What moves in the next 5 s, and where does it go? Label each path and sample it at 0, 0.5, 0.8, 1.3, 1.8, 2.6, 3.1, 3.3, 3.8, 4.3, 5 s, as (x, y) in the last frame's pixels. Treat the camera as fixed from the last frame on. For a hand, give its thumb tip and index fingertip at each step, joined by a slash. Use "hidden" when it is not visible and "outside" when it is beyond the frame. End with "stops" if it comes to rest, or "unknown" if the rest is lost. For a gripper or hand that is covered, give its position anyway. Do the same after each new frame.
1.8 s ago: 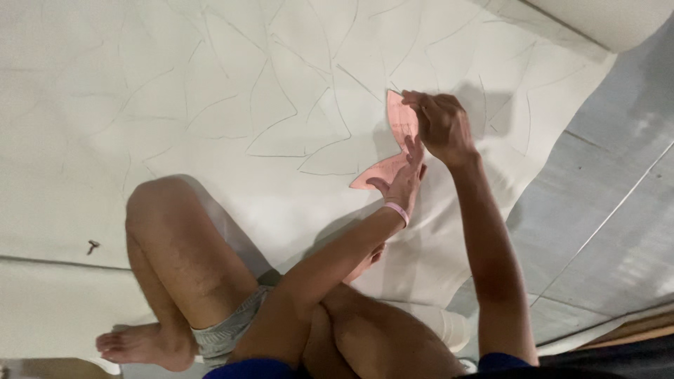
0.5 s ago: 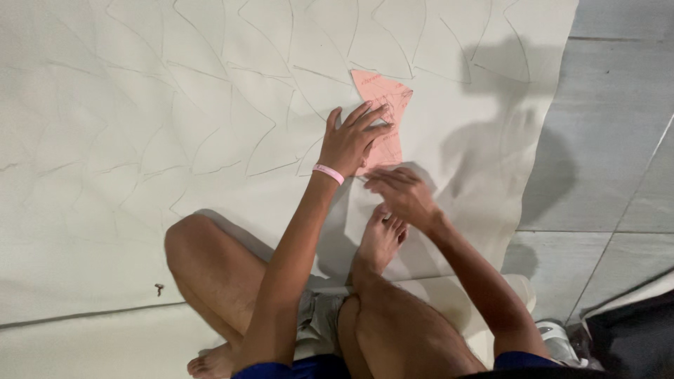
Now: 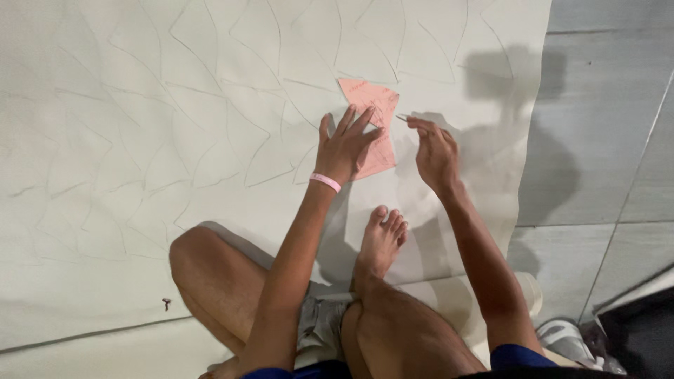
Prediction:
pink paper pattern template: (382, 127) (381, 138) (387, 135) (385, 137) (381, 135) (380, 138) (379, 137) (380, 138) (380, 138) (380, 138) (364, 162)
thin marking pen: (403, 118) (357, 84) (407, 100) hidden hidden (397, 103) (397, 113) (389, 159) (389, 176) (415, 176) (453, 174)
left hand: (361, 151)/(379, 132) (358, 172)/(378, 140) (357, 171)/(377, 139) (358, 171)/(377, 140) (355, 170)/(374, 138) (351, 177)/(371, 143) (351, 174)/(370, 142) (353, 175)/(367, 127) (354, 179)/(356, 113) (356, 180)/(356, 113) (342, 144)/(331, 127)
right hand: (420, 128)/(413, 122) (374, 93)/(368, 88) (419, 109)/(412, 105) (401, 157)/(393, 156) (407, 158)/(395, 157) (407, 109)/(401, 107) (405, 125)/(398, 125) (396, 169)/(390, 169) (406, 182)/(394, 183) (399, 161)/(392, 160) (470, 180)/(463, 176)

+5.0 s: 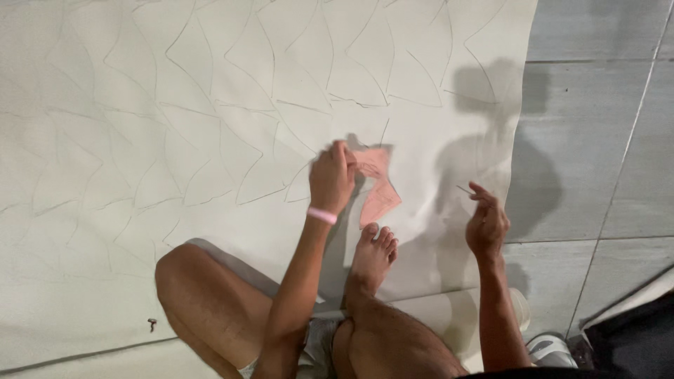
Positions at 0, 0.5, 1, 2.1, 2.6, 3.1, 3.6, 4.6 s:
pink paper pattern template: (380, 180) (414, 158) (416, 151) (413, 148) (409, 144) (405, 130) (406, 135) (415, 130)
left hand: (359, 163)/(349, 146) (402, 209)/(397, 186) (384, 183)/(383, 138) (384, 186)/(387, 134) (396, 168)/(405, 129) (393, 182)/(422, 144) (382, 185)/(413, 140) (395, 182)/(429, 152)
right hand: (484, 197)/(476, 193) (414, 204)/(432, 165) (407, 197)/(424, 155) (405, 195)/(419, 154) (412, 186)/(423, 150) (386, 182)/(373, 180) (401, 167)/(394, 163) (403, 159)/(400, 155)

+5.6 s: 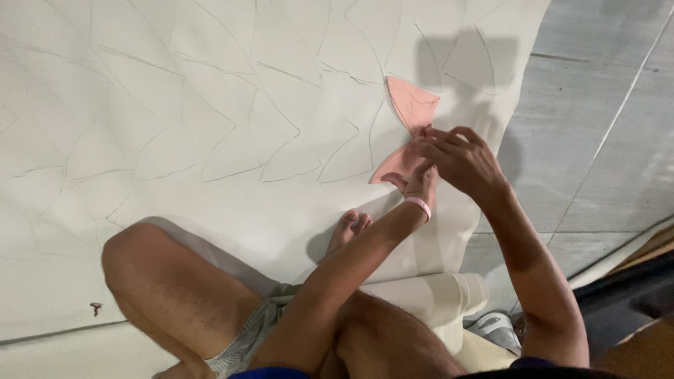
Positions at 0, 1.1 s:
left hand: (384, 177)/(419, 153) (387, 180)/(449, 140)
right hand: (427, 158)/(421, 146) (411, 93)/(403, 90)

